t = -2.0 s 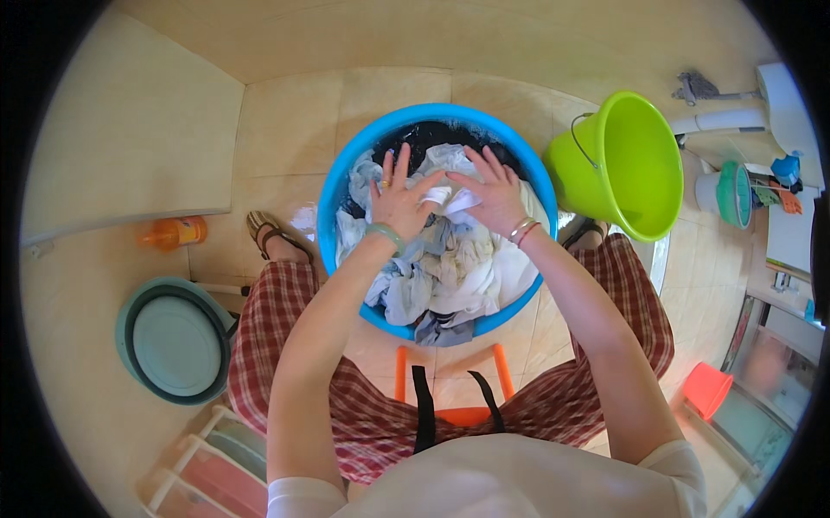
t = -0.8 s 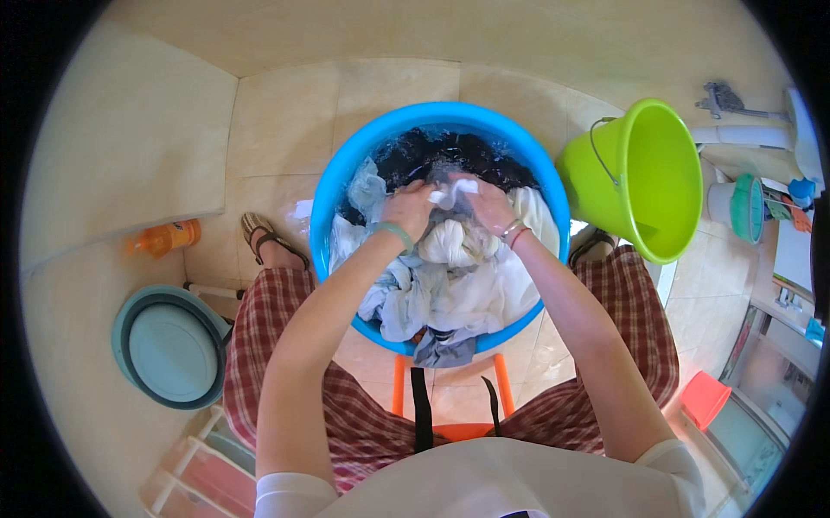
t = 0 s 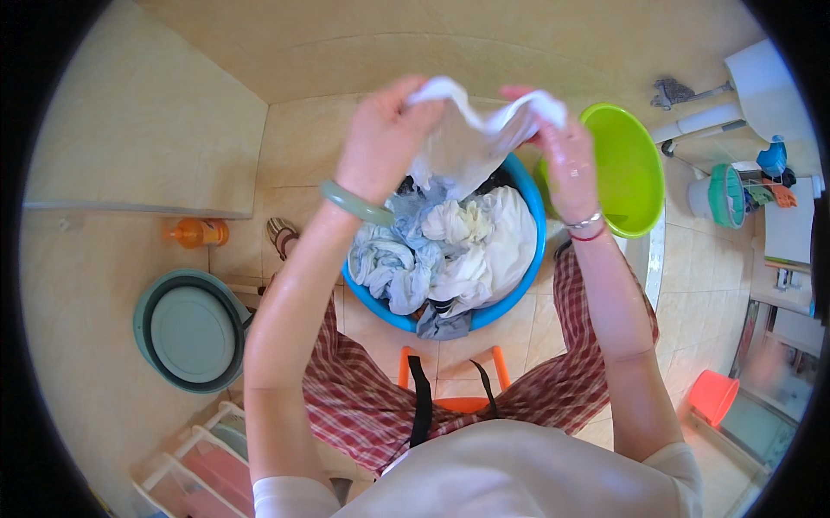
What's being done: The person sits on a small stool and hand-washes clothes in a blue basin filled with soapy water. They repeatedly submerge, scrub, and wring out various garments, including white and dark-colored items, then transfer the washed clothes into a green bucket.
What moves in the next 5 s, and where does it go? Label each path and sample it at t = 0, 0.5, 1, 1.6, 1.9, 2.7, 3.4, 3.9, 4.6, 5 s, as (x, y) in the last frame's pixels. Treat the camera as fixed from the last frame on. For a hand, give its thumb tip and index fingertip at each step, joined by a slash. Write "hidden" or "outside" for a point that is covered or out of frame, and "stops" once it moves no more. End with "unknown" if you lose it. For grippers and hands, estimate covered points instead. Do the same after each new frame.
small white garment: (472, 136) (442, 181) (434, 194) (449, 151) (465, 147) (485, 212) (461, 220) (468, 231) (461, 213) (476, 254)
left hand: (438, 101)/(445, 100) (430, 210)/(439, 189) (423, 210)/(422, 190) (441, 149)/(441, 147) (459, 139)/(454, 128) (448, 210)/(465, 224) (443, 212)/(462, 201) (456, 229)/(480, 228) (490, 247)/(477, 244) (473, 246)/(507, 246)
right hand: (534, 115)/(507, 100) (460, 208)/(446, 189) (444, 203)/(442, 183) (463, 151)/(453, 136) (463, 154)/(463, 135) (515, 133)/(520, 120) (511, 223)/(492, 223) (468, 207)/(449, 210) (452, 215)/(466, 214) (512, 232)/(458, 211)

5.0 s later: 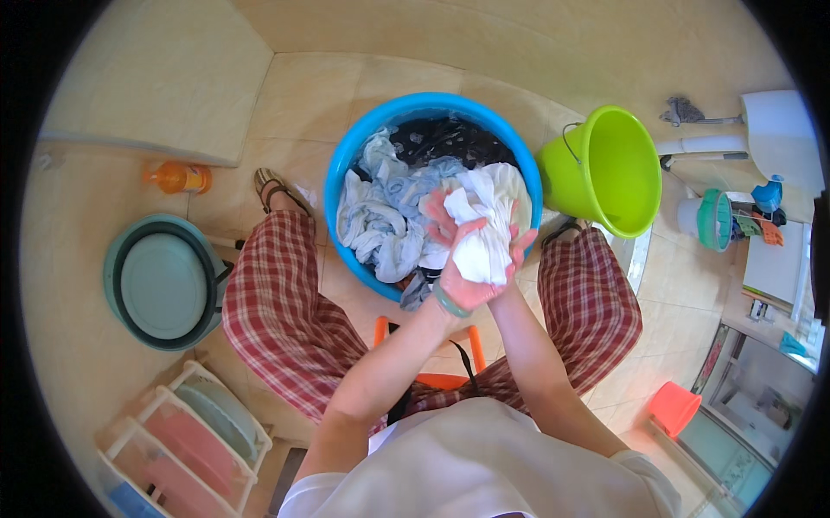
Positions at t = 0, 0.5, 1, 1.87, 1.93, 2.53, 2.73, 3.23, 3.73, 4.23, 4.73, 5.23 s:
small white garment: (482, 227) (485, 206) (481, 225) (483, 255) (477, 256) (471, 215) (469, 215) (467, 198) (577, 177) (602, 180) stops
left hand: (479, 218)/(513, 223) (503, 266)/(497, 257) (472, 223)/(457, 206) (460, 195)/(496, 199) (462, 196)/(499, 205) (485, 234)/(463, 215) (481, 237)/(455, 216) (481, 174)/(462, 158) (621, 181)/(594, 128) (678, 184)/(669, 168) (508, 148)/(504, 142) (490, 181)/(478, 162)
right hand: (522, 210)/(473, 180) (469, 196)/(461, 199) (461, 211)/(462, 193) (522, 180)/(494, 156) (505, 178)/(489, 150) (477, 147)/(472, 175) (478, 149)/(473, 174) (496, 198)/(482, 181) (609, 187)/(604, 184) (649, 191)/(633, 179) (545, 180)/(510, 180) (528, 179)/(497, 185)

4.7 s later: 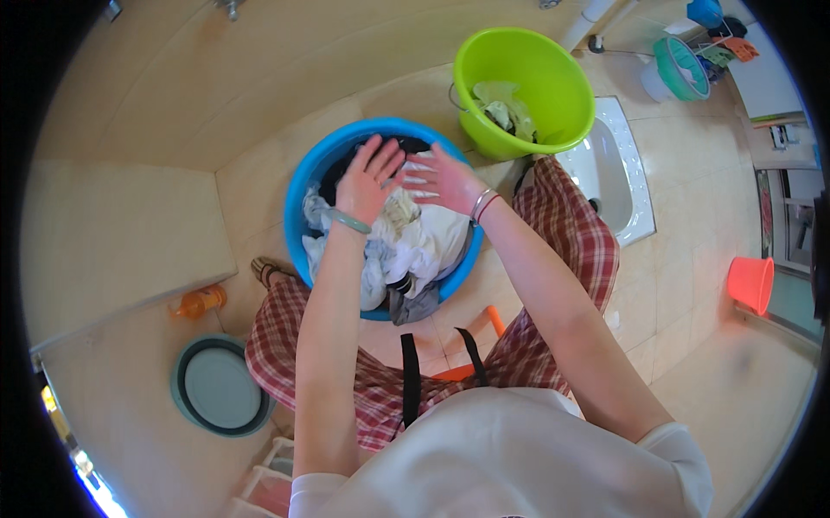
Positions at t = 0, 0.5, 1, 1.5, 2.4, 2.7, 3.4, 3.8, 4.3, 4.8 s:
left hand: (379, 149)/(388, 143) (382, 184)/(378, 171) (363, 190)/(374, 185) (494, 216)/(495, 211) (487, 285)/(489, 278) (434, 240)/(429, 222) (259, 320)/(256, 317) (258, 337)/(261, 336) (279, 386)/(279, 384) (305, 353)/(306, 344)
right hand: (432, 150)/(416, 167) (406, 162)/(400, 180) (405, 165)/(401, 179) (536, 186)/(541, 182) (547, 288)/(549, 284) (422, 214)/(420, 212) (290, 321)/(294, 316) (283, 326)/(289, 321) (322, 371)/(327, 367) (346, 284)/(347, 282)

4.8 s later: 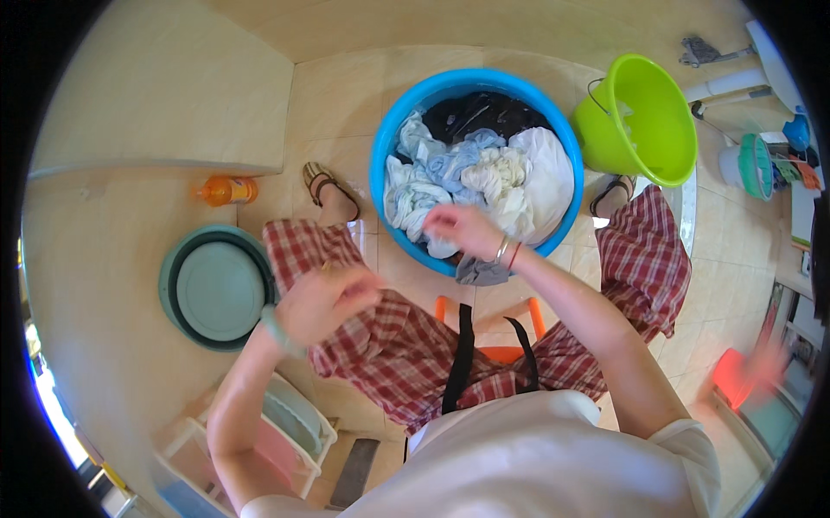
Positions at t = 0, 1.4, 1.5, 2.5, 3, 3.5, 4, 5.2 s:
white and light-blue shirt: (493, 172) (559, 114) (568, 105) (472, 181) (475, 193) (483, 156) (488, 149) (471, 198)
left hand: (377, 295)/(377, 284) (482, 162)/(476, 130) (474, 152)/(478, 127) (464, 172)/(458, 154) (463, 165)/(452, 154) (455, 132)/(486, 131) (464, 147)/(483, 141) (465, 175)/(457, 164)
right hand: (434, 228)/(432, 226) (619, 110)/(600, 71) (623, 105)/(602, 68) (473, 176)/(478, 164) (496, 179)/(496, 177) (501, 188)/(481, 167) (455, 174)/(456, 151) (482, 175)/(484, 171)

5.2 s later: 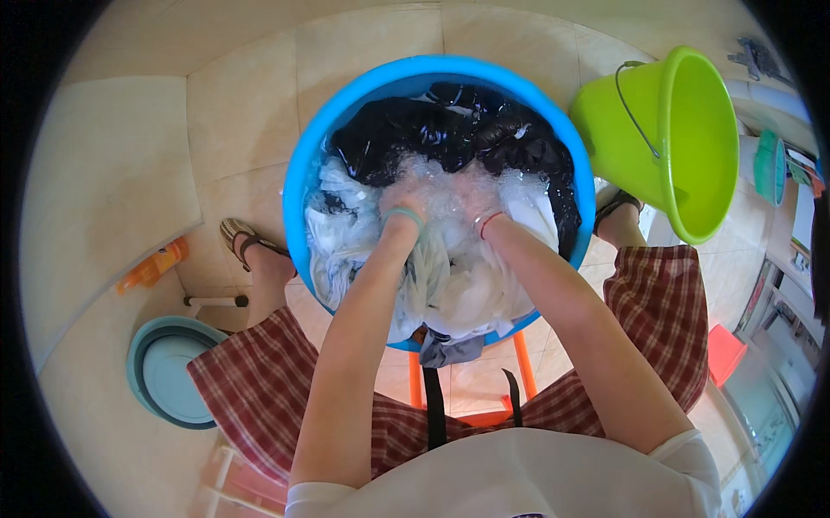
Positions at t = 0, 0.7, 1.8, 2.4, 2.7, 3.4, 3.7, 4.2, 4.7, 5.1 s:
white and light-blue shirt: (438, 220) (432, 235) (439, 212) (438, 200) (440, 216) (442, 234) (439, 224) (447, 224) (439, 192) (433, 192)
left hand: (427, 189)/(416, 170) (385, 162)/(440, 158) (386, 195)/(394, 184) (433, 195)/(419, 162) (438, 195)/(420, 165) (410, 190)/(441, 167) (412, 196)/(434, 178) (410, 206)/(400, 185) (428, 207)/(406, 168) (431, 205)/(420, 171)
right hand: (451, 188)/(453, 177) (411, 343)/(405, 314) (464, 156)/(475, 146) (452, 194)/(449, 177) (444, 182)/(449, 177) (420, 354)/(419, 331) (402, 296)/(399, 289) (469, 158)/(481, 152) (463, 204)/(448, 180) (446, 188)/(436, 164)

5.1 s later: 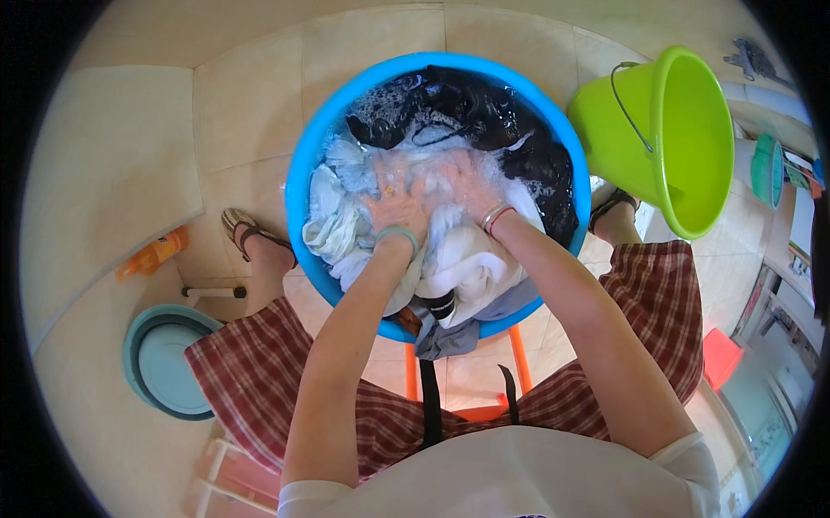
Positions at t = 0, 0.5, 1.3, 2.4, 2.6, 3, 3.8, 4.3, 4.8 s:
white and light-blue shirt: (434, 188) (435, 184) (482, 272) (483, 264) (486, 266) (491, 265) (500, 246) (502, 296) (496, 290)
left hand: (432, 200)/(422, 168) (433, 193)/(421, 169) (435, 196)/(478, 191) (444, 205)/(480, 208) (464, 198)/(504, 209) (472, 217)/(522, 222) (464, 209)/(484, 199) (483, 234)/(544, 251) (507, 246)/(548, 250)
right hand: (447, 185)/(437, 161) (446, 189)/(441, 180) (513, 377)/(516, 390) (545, 383)/(534, 361) (581, 216)/(533, 185) (538, 141)/(480, 143) (465, 169)/(490, 105) (552, 150)/(466, 129) (514, 176)/(496, 155)

